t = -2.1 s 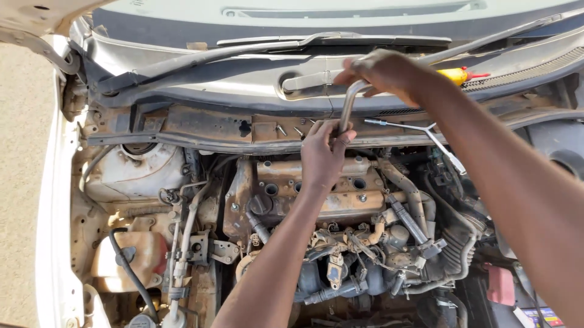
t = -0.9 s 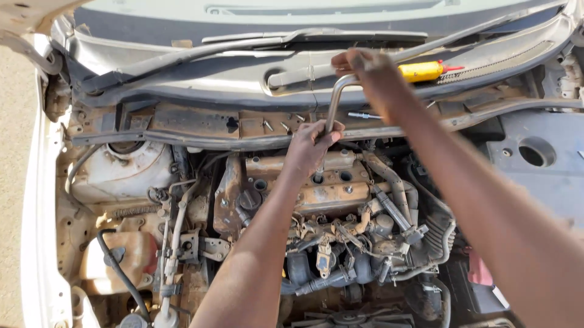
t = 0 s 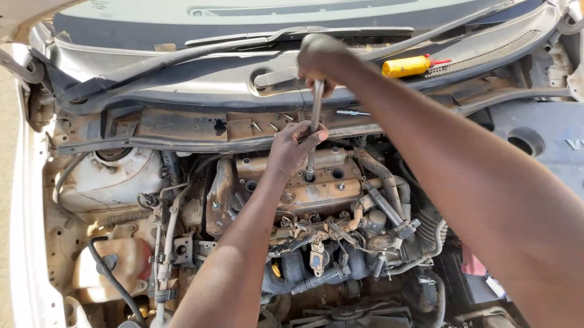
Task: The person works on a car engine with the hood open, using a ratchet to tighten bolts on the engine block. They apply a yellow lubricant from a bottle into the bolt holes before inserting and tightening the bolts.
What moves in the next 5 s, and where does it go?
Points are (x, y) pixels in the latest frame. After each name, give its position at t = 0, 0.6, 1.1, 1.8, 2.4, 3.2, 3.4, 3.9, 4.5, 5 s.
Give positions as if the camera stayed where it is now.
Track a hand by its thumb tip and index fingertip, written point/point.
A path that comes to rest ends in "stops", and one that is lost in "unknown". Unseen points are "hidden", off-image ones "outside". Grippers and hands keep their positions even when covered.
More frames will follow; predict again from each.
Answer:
L-shaped metal socket wrench: (317, 108) (326, 108) (316, 111) (325, 106) (323, 111) (312, 116) (322, 111) (318, 120) (324, 124) (309, 121)
right hand: (314, 73)/(308, 80) (320, 76)/(322, 88) (309, 78)/(307, 87) (328, 69)/(318, 85) (322, 81)/(320, 86) (307, 105)/(296, 88) (310, 78)/(308, 89) (294, 90)/(295, 84) (302, 88)/(300, 77) (302, 101)/(295, 86)

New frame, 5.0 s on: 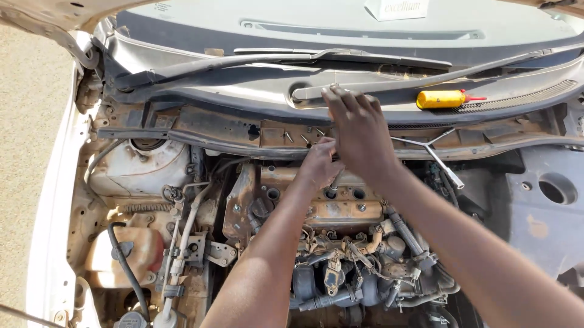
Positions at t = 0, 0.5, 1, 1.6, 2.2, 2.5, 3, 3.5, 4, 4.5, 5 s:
L-shaped metal socket wrench: (340, 137) (362, 145) (349, 144) (339, 138) (344, 133) (370, 139) (360, 136) (349, 139) (427, 91) (443, 116) (406, 131)
left hand: (350, 158)/(353, 151) (362, 161)/(358, 149) (349, 161)/(352, 143) (344, 160)/(351, 153) (351, 154)/(355, 152) (363, 160)/(363, 157) (358, 158)/(360, 154) (353, 154)/(357, 150) (417, 122)/(421, 118) (433, 135)/(435, 133) (397, 149)/(395, 142)
right hand: (341, 116)/(336, 101) (365, 99)/(364, 98) (353, 123)/(353, 105) (315, 120)/(323, 101) (328, 111)/(319, 97) (358, 91)/(344, 93) (369, 98)/(362, 92) (343, 121)/(362, 104) (431, 64)/(448, 65) (458, 92)/(466, 83) (415, 112)/(411, 105)

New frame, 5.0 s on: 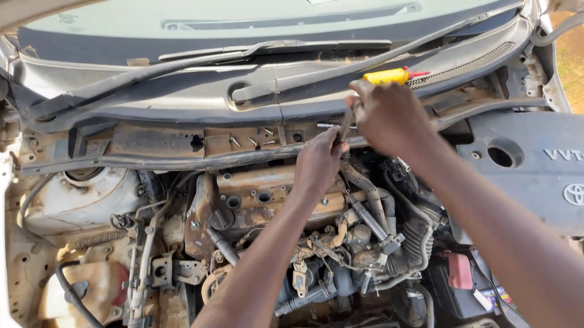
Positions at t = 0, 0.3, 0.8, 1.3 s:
L-shaped metal socket wrench: (347, 123) (335, 131) (342, 124) (345, 119)
left hand: (344, 142)/(342, 134) (341, 138)/(343, 138) (348, 138)/(352, 143) (348, 147)/(346, 142)
right hand: (347, 105)/(345, 96) (314, 96)/(319, 86) (322, 111)/(319, 87) (347, 78)/(337, 86)

